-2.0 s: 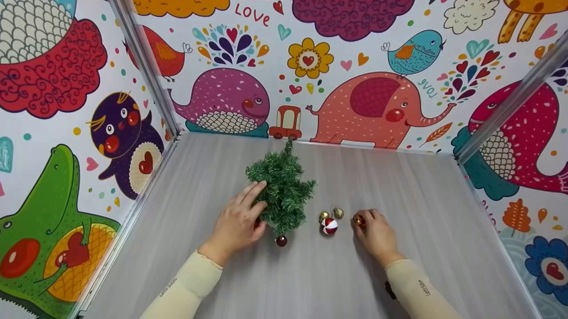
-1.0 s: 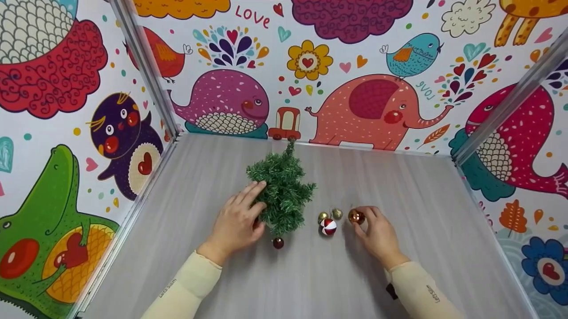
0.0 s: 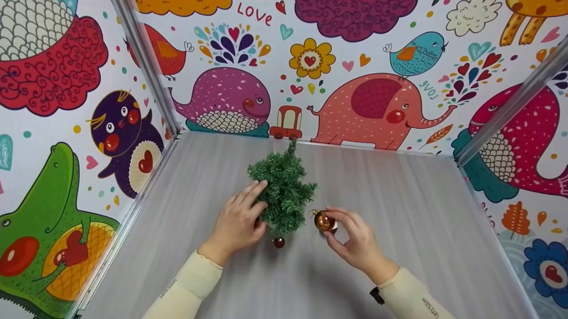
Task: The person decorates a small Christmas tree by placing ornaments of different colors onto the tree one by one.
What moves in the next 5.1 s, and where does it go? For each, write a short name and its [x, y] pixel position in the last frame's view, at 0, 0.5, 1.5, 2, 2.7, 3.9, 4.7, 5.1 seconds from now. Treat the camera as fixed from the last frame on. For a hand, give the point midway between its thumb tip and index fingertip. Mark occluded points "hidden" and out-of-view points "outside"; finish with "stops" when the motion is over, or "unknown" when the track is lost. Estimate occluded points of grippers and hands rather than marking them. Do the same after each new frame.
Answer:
shiny copper ball ornament: [325, 221] [312, 225] [305, 231] [307, 235] [304, 231] [301, 238] [302, 232] [302, 229]
left hand: [263, 217] [267, 217] [284, 223] [281, 221] [297, 224] [294, 229] [287, 219] [285, 211]
right hand: [326, 227] [315, 231] [307, 236] [308, 239] [304, 233] [305, 231] [303, 221] [300, 214]

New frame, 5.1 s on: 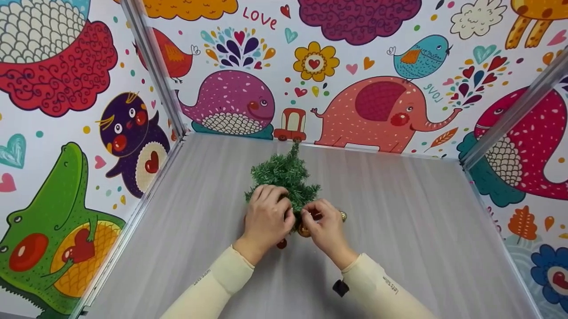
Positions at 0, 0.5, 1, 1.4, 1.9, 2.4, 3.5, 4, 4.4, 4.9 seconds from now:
left hand: [288, 211] [289, 210] [290, 212] [290, 210] [289, 211] [288, 215] [284, 217] [285, 217] [280, 217] [274, 215]
right hand: [302, 215] [301, 217] [302, 221] [305, 217] [334, 227] [334, 233] stops

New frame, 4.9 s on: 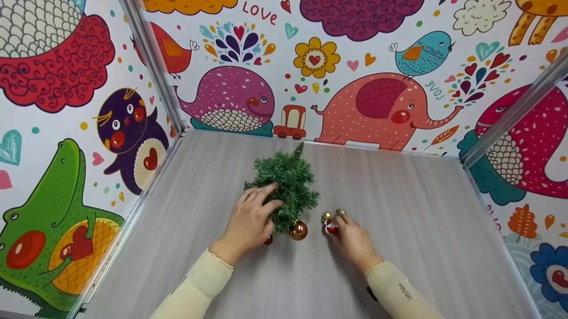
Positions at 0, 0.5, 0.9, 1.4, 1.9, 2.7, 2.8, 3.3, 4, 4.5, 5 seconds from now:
shiny copper ball ornament: [298, 230] [293, 232] [284, 234] [277, 234] [271, 234] [271, 234] [271, 234] [271, 234] [271, 234] hidden hidden
red and white striped ball ornament: [331, 227] [332, 227] [332, 227] [332, 227] [332, 227] [330, 222] [329, 221] [325, 221] [318, 221] [310, 220] [310, 222]
left hand: [274, 213] [270, 212] [263, 208] [260, 206] [258, 204] [257, 206] [257, 206] [256, 207] [264, 210] [291, 223] [287, 222]
right hand: [330, 231] [331, 231] [331, 231] [331, 230] [331, 231] [328, 225] [327, 225] [325, 226] [318, 226] [312, 225] [313, 227]

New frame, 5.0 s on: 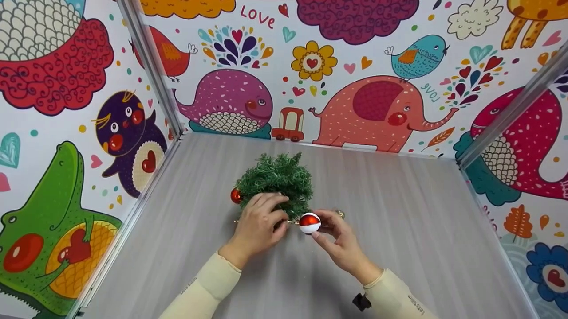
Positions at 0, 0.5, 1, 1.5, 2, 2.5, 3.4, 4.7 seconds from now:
red and white striped ball ornament: [309, 223] [309, 231] [303, 233] [296, 235] [299, 230] [303, 224] [299, 229] [299, 228]
left hand: [286, 224] [293, 221] [297, 221] [298, 220] [294, 218] [294, 212] [292, 215] [287, 216]
right hand: [312, 228] [310, 236] [307, 234] [300, 229] [306, 224] [305, 215] [305, 221] [308, 222]

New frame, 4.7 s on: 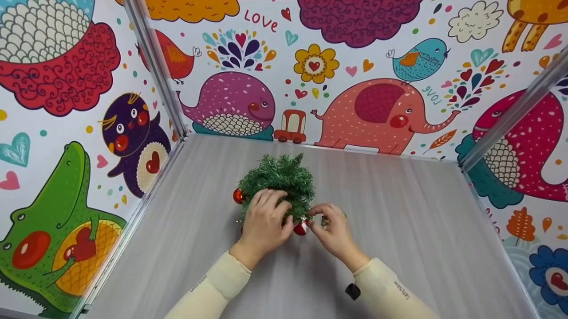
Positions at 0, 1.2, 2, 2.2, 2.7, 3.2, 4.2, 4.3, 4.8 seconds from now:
shiny copper ball ornament: hidden [273, 235] [273, 235] [273, 235] [269, 236] [260, 234] hidden hidden hidden
red and white striped ball ornament: [300, 228] [300, 227] [300, 227] [300, 227] [298, 228] [288, 236] [272, 241] [266, 241] [267, 240]
left hand: [289, 216] [271, 199] [270, 201] [270, 205] [269, 205] [264, 204] stops
right hand: [309, 222] [345, 228] [341, 221] stops

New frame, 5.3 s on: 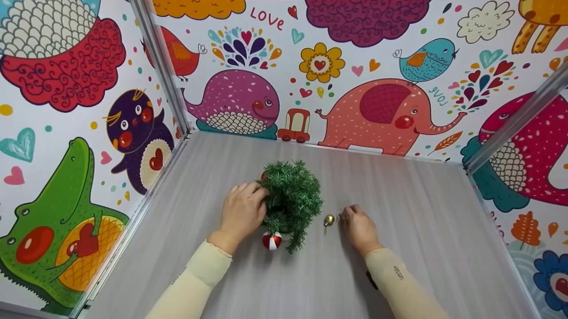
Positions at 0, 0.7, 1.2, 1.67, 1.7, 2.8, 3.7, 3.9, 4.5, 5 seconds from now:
small glittery gold ball ornament: [343, 217] [347, 216] [336, 217] [328, 220] [327, 220] [312, 221] [308, 225] [308, 226] [308, 235] [307, 234]
left hand: [264, 200] [264, 201] [264, 201] [265, 201] [265, 201] [288, 218] [297, 224] [296, 224] [301, 226] [305, 229]
right hand: [344, 221] [346, 221] [336, 222] [329, 224] [328, 225] [313, 227] [310, 231] [311, 232] stops

